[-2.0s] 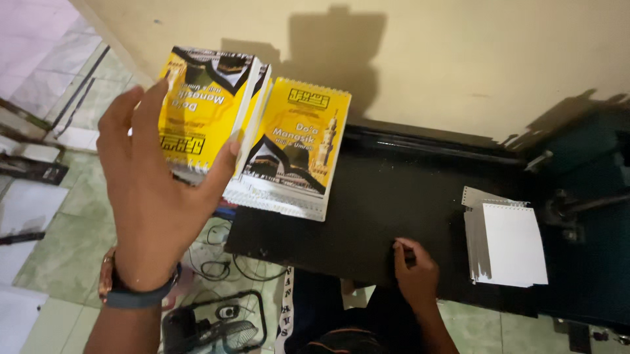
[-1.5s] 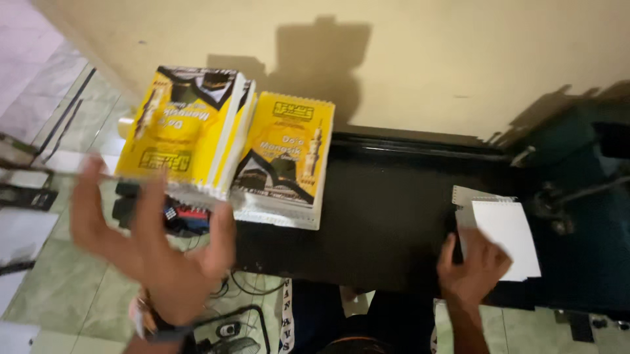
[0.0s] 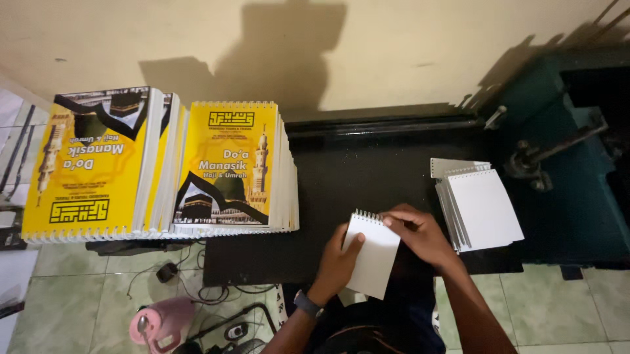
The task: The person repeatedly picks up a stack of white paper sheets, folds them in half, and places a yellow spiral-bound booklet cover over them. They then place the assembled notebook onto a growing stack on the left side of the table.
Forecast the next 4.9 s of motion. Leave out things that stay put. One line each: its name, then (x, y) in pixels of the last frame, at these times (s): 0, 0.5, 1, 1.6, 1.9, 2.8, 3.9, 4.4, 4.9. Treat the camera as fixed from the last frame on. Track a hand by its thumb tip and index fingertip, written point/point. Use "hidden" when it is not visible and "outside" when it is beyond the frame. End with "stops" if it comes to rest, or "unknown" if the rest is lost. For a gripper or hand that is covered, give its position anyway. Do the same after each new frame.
spiral booklet with yellow cover: (370, 256) (372, 257) (366, 230) (364, 226) (357, 178) (357, 162) (357, 165) (362, 167) (382, 233)
left hand: (361, 235)/(362, 227) (370, 235)/(365, 229) (361, 221)/(339, 195) (355, 261)/(355, 238) (352, 207)/(352, 188) (351, 191)/(346, 177) (349, 190)/(346, 178) (340, 207)/(346, 187) (344, 232)/(347, 243)
right hand: (386, 222)/(378, 217) (371, 224)/(369, 216) (379, 203)/(375, 195) (375, 265)/(377, 240) (372, 209)/(371, 193) (370, 189)/(371, 176) (370, 188)/(371, 176) (367, 181)/(372, 176) (404, 218)/(397, 218)

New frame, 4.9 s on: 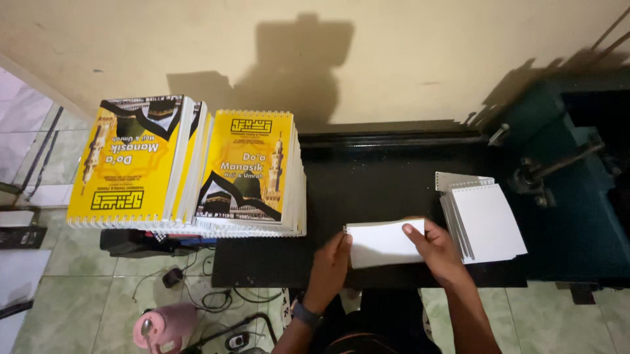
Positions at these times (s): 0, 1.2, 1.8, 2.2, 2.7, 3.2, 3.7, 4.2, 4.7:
spiral booklet with yellow cover: (386, 243) (402, 242) (393, 232) (360, 250) (360, 262) (366, 282) (397, 235) (76, 122) (116, 156)
left hand: (348, 238)/(352, 249) (370, 249)/(364, 248) (366, 236)/(349, 226) (360, 294)/(340, 231) (348, 246)/(383, 250) (365, 320)/(383, 273) (362, 251)/(364, 222) outside (121, 155)/(48, 111)
right hand: (407, 228)/(400, 228) (414, 232)/(423, 237) (408, 235)/(416, 234) (360, 294)/(360, 252) (442, 205)/(473, 190) (390, 266)/(384, 257) (394, 291)/(396, 266) (377, 257)/(374, 247) (372, 255)/(370, 248)

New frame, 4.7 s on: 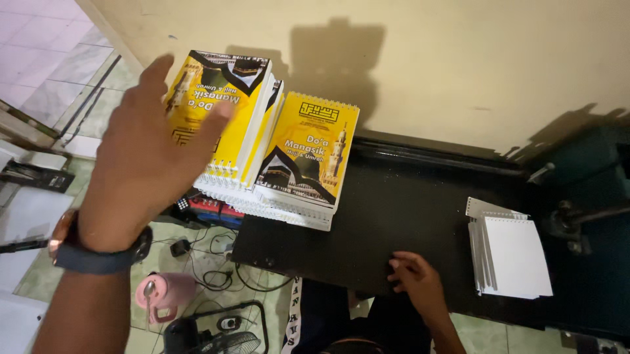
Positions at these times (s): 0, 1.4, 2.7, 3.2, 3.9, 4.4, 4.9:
spiral booklet with yellow cover: (215, 110) (225, 97) (220, 94) (227, 112) stops
spiral booklet with yellow cover: (518, 257) (518, 257) (518, 257) (518, 257) (518, 257) (477, 262) (420, 306)
left hand: (226, 109)/(166, 58) (266, 123)/(197, 6) (274, 124)/(202, 21) (266, 127)/(232, 70) (272, 117)/(230, 50) (423, 289)/(416, 257) (430, 298)/(427, 289)
right hand: (395, 263)/(394, 256) (392, 264)/(390, 259) (393, 264)/(391, 258) (393, 264)/(390, 260) (463, 243)/(490, 230) (468, 284)/(476, 260) (444, 281)/(436, 268)

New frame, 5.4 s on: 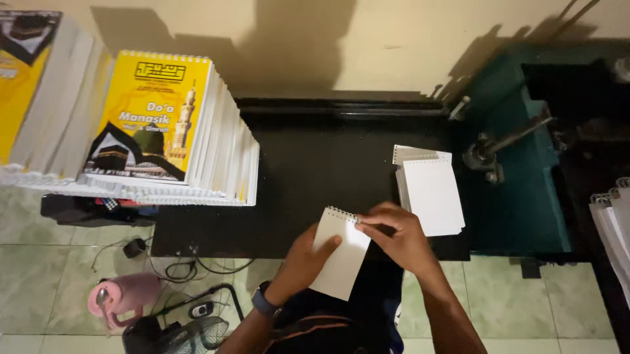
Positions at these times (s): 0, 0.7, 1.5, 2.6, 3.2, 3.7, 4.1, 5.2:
spiral booklet with yellow cover: (340, 254) (320, 198) (319, 158) (318, 154) (321, 142) stops
left hand: (339, 235)/(339, 228) (314, 161)/(309, 157) (307, 189)/(310, 176) (309, 189)/(310, 175) (313, 169)/(312, 153) (308, 165)/(309, 153) (306, 172)/(310, 160) (304, 170)/(308, 158)
right hand: (358, 229)/(356, 220) (332, 169)/(331, 161) (331, 195)/(331, 176) (327, 186)/(329, 173) (331, 173)/(331, 159) (334, 170)/(334, 156) (333, 168)/(336, 157) (335, 172)/(338, 161)

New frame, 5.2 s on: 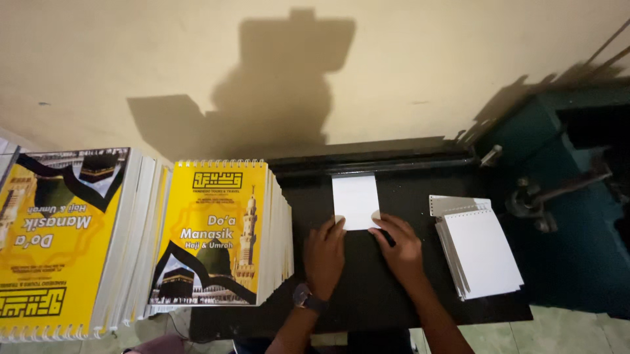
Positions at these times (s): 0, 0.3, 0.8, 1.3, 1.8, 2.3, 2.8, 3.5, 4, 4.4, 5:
spiral booklet with yellow cover: (355, 202) (356, 200) (376, 239) (387, 268) (388, 275) (386, 276) (391, 272) (360, 267) (353, 291) (362, 315) (388, 287)
left hand: (342, 233)/(344, 220) (344, 232)/(343, 219) (340, 256)/(321, 237) (347, 264)/(344, 254) (358, 274)/(345, 269) (351, 268)/(349, 263) (358, 279)/(348, 268) (352, 284)/(353, 254) (335, 290)/(364, 278) (352, 315)/(381, 315) (359, 335)/(348, 280)
right hand: (373, 231)/(375, 220) (364, 229)/(377, 208) (385, 239)/(387, 235) (401, 266)/(405, 261) (402, 272)/(408, 268) (397, 270)/(405, 269) (403, 268)/(412, 268) (368, 311)/(370, 286) (445, 251)/(457, 238) (381, 310)/(378, 287) (391, 346)/(389, 314)

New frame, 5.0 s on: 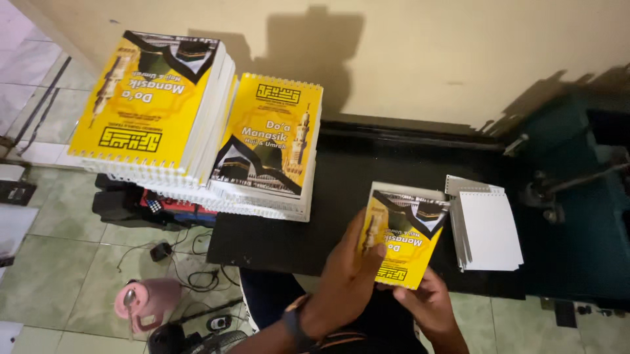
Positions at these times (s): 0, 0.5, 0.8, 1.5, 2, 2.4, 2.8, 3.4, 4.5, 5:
spiral booklet with yellow cover: (402, 236) (110, 59) (130, 83) (141, 90) (166, 89) stops
white spiral booklet: (490, 229) (490, 229) (490, 229) (490, 229) (492, 224) (492, 230) (386, 260) (386, 274) (381, 214) (379, 172)
left hand: (382, 246)/(374, 209) (56, 36)/(78, 4) (103, 71)/(52, 5) (187, 118)/outside (376, 265)/(348, 242) (402, 261)/(407, 248) (385, 242)/(390, 235) (385, 246)/(392, 239) (371, 248)/(372, 224) (370, 203)/(369, 185)
right hand: (394, 291)/(395, 266) (392, 248)/(393, 241) (393, 246)/(391, 241) (391, 247)/(390, 241) (446, 223)/(489, 208) (484, 249)/(490, 233) (412, 259)/(427, 243) (408, 248)/(403, 239) (393, 195)/(401, 176) (388, 208)/(389, 190)

